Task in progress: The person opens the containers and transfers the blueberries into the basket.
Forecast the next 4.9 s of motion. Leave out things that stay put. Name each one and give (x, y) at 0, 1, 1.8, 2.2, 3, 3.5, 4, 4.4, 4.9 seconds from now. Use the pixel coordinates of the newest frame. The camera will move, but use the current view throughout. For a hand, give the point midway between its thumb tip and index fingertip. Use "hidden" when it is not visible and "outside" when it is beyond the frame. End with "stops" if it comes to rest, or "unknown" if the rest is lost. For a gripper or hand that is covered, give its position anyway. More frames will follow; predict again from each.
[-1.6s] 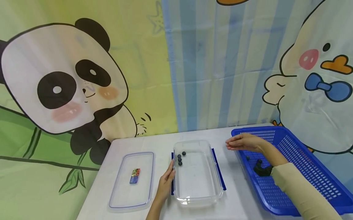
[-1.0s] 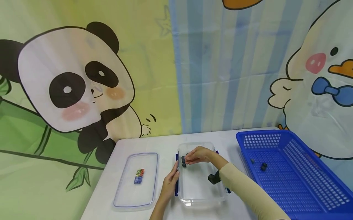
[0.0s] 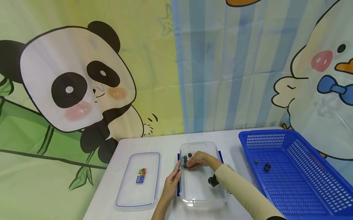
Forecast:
blueberry: (185, 166) (205, 150) (274, 163) (275, 164) (294, 174) (308, 182) stops
right hand: (186, 166) (205, 149) (276, 162) (278, 163) (231, 146) (191, 153) (187, 157) (188, 159) (186, 161)

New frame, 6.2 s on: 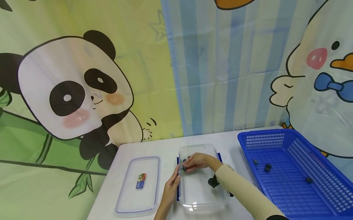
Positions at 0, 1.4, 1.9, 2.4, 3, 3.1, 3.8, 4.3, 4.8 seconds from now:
blueberry: (184, 168) (275, 160) (290, 170) (307, 181) stops
right hand: (183, 167) (276, 158) (259, 147) (203, 150) (187, 160) (188, 160) (186, 159) stops

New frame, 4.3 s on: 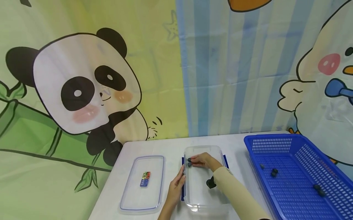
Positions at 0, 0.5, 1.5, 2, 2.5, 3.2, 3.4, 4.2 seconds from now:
blueberry: (189, 160) (190, 161) (256, 149) (289, 175) (286, 181) stops
right hand: (190, 160) (189, 161) (254, 149) (288, 175) (288, 171) (209, 155) (195, 159) (191, 166)

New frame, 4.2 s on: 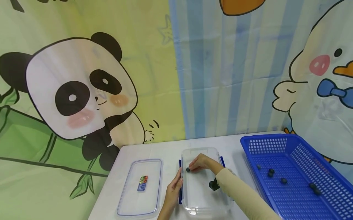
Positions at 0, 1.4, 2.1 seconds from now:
blueberry: (188, 169) (261, 159) hidden
right hand: (188, 168) (260, 160) unknown

